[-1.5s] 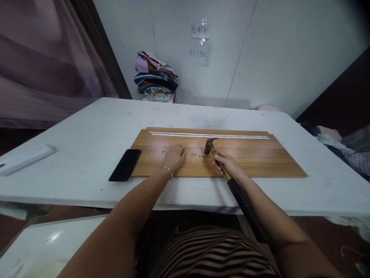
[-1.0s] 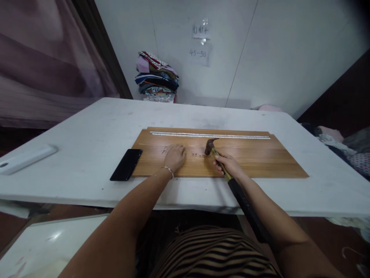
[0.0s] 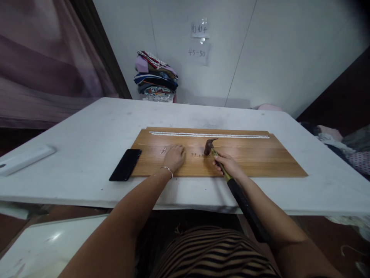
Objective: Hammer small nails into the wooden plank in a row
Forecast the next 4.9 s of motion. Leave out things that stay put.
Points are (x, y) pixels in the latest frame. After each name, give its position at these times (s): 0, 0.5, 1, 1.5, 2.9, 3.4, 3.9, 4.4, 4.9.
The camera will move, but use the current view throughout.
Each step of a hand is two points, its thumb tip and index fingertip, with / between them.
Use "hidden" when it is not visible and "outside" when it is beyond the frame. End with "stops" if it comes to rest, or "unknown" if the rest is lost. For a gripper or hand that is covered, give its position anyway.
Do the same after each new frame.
claw hammer with yellow and black handle: (232, 184) (232, 184) (233, 183) (232, 183) (220, 180) (188, 173) (179, 184) (182, 184) (182, 184)
left hand: (184, 152)/(185, 153) (184, 152)/(185, 153) (184, 152)/(185, 153) (184, 152)/(185, 153) (214, 141)/(213, 154) (200, 136)/(200, 143) (205, 155)/(200, 155) (206, 157)/(202, 159) unknown
right hand: (212, 158)/(213, 156) (212, 157)/(213, 156) (212, 157)/(213, 156) (212, 156)/(213, 155) (206, 149)/(209, 140) (225, 146)/(221, 143) (233, 148)/(234, 148) stops

